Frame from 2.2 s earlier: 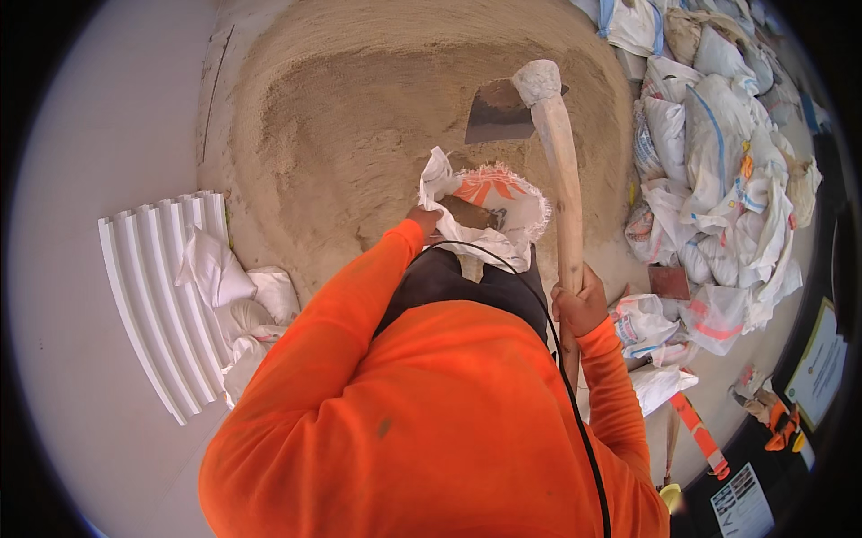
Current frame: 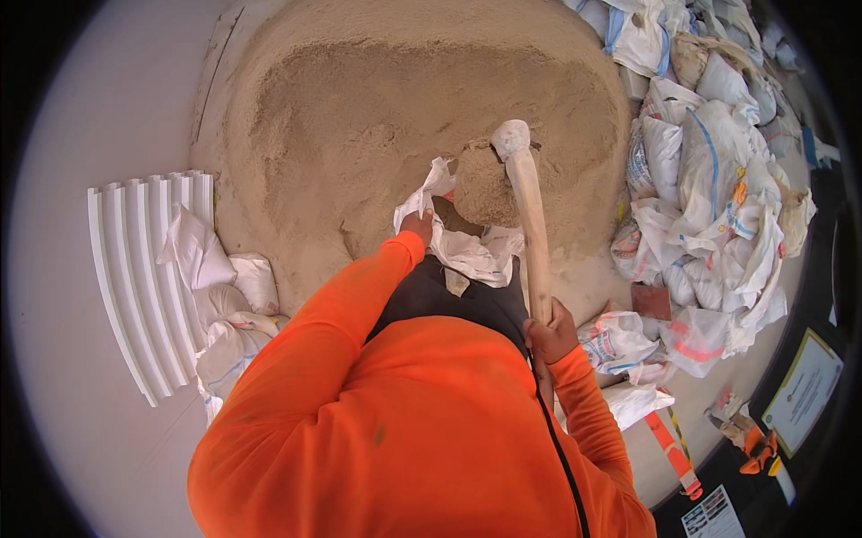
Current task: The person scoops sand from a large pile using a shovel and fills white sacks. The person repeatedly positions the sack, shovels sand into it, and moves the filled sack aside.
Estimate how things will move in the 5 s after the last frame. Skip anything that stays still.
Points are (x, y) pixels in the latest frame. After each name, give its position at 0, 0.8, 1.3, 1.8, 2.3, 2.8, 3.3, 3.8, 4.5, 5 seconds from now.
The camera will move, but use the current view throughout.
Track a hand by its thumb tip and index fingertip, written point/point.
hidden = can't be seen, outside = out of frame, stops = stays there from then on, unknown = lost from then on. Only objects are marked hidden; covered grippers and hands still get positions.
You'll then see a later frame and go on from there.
wooden-handled hoe (shovel): (535, 235) (674, 135) (578, 208) (612, 200) (561, 228) (597, 194) (594, 155) (578, 197) (614, 229) (580, 217)
white sack with orange print and frayed rim: (461, 235) (487, 216) (498, 197) (492, 210) (471, 226) (467, 221) (469, 220) (479, 212) (476, 227) (470, 222)
left hand: (428, 210)/(424, 219) (456, 196)/(437, 196) (465, 192)/(457, 195) (456, 186)/(451, 196) (438, 184)/(432, 195) (420, 188)/(417, 199) (416, 209)/(412, 222) (435, 206)/(433, 215) (436, 195)/(431, 208) (427, 190)/(423, 203)
right hand: (531, 320)/(537, 315) (656, 162)/(658, 159) (563, 200)/(565, 204) (596, 201)/(597, 204) (539, 305)/(543, 301) (568, 279)/(571, 272) (593, 139)/(592, 144) (562, 182)/(563, 186) (592, 292)/(592, 287) (554, 304)/(555, 294)

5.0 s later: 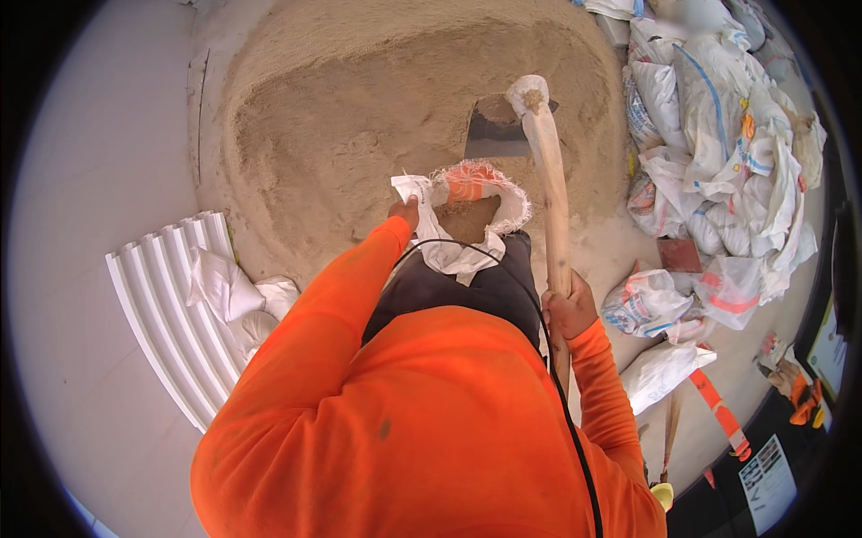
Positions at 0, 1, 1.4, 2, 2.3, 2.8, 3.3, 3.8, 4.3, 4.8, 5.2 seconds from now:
wooden-handled hoe (shovel): (555, 202) (551, 176) (578, 170) (584, 206) (527, 231) (601, 190) (546, 136) stops
white sack with orange print and frayed rim: (465, 218) (470, 211) (470, 211) (468, 220) (457, 226) (469, 223) (476, 214) (465, 233) (435, 251) (435, 267) (436, 320)
left hand: (414, 196)/(415, 208) (417, 213)/(419, 228) (427, 220)/(426, 229) (427, 216)/(418, 224) (421, 218)/(412, 226) (427, 219)/(409, 217) (448, 167)/(448, 172) (430, 249)/(430, 257) (366, 270)/(370, 278) (384, 288)/(390, 288) (390, 370)/(399, 368)
right hand: (550, 296)/(550, 285) (544, 149)/(546, 155) (560, 136)/(562, 141) (580, 277)/(583, 272) (522, 327)/(526, 319) (595, 204)/(595, 203) (590, 165)/(586, 177) (527, 211)/(534, 228) (496, 269)/(504, 273) (508, 287)/(513, 293) (545, 336)/(551, 333)

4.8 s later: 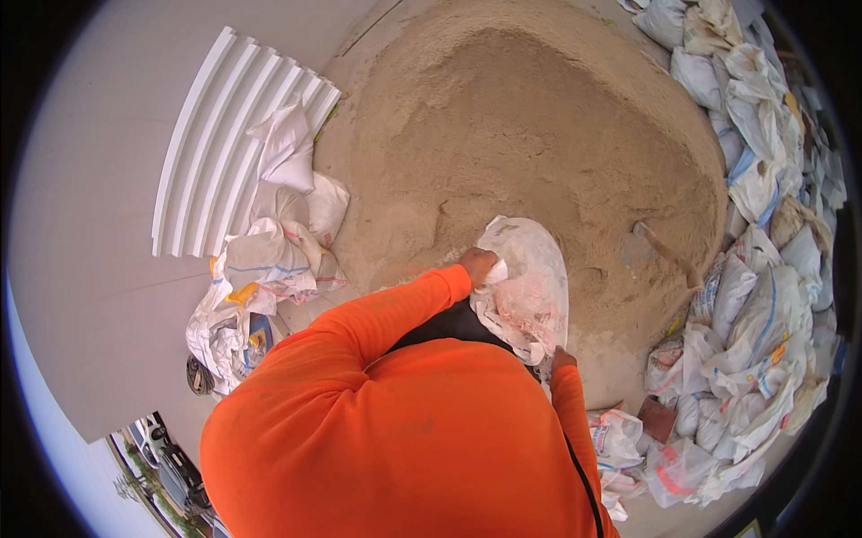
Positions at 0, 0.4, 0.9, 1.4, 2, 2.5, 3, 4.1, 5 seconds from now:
white sack with orange print and frayed rim: (525, 285) (526, 307) (483, 310) (370, 315) (289, 311) (300, 326) (276, 323) stops
left hand: (491, 267)/(491, 271) (477, 337)/(474, 342) (334, 327)/(339, 337) (238, 386)/(244, 391) (194, 354)/(197, 351) (228, 362)/(249, 360) (240, 300)/(247, 293) (515, 352)/(514, 334) (402, 351)/(437, 346)
right hand: (556, 344)/(551, 353) (552, 405)/(557, 405) (514, 419)/(523, 419) (361, 355)/(373, 354) (246, 310)/(254, 307) (463, 416)/(474, 412) (460, 468)/(461, 468) (346, 414)/(344, 409) (393, 397)/(393, 392)

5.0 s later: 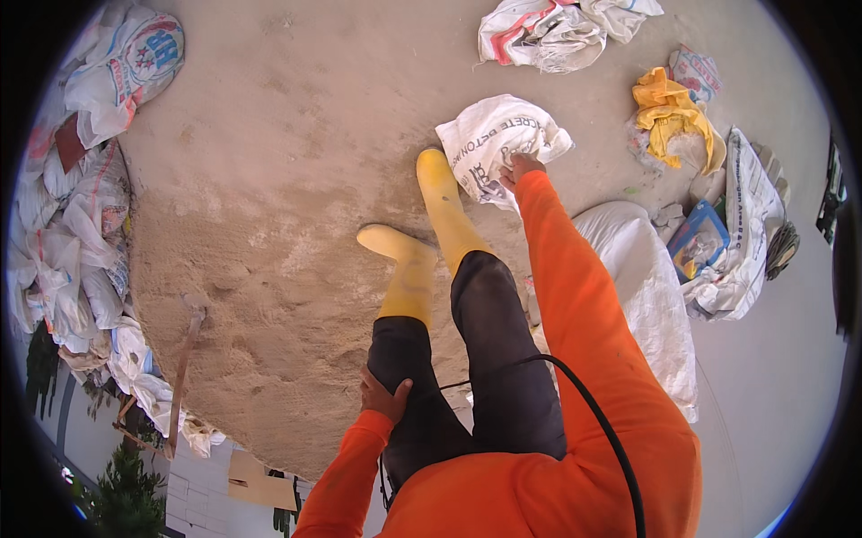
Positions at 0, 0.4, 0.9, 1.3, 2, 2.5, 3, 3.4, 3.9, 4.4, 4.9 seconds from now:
white sack with black lettering: (501, 145) (446, 163) (100, 442) hidden (192, 508) (168, 445) (233, 492) (281, 461) (264, 481) (273, 432) (310, 445)
left hand: (409, 384)/(359, 367) (344, 333)/(354, 319) unknown
right hand: (514, 156)/(514, 155) (581, 239)/(546, 238) (735, 431)/(704, 333) unknown

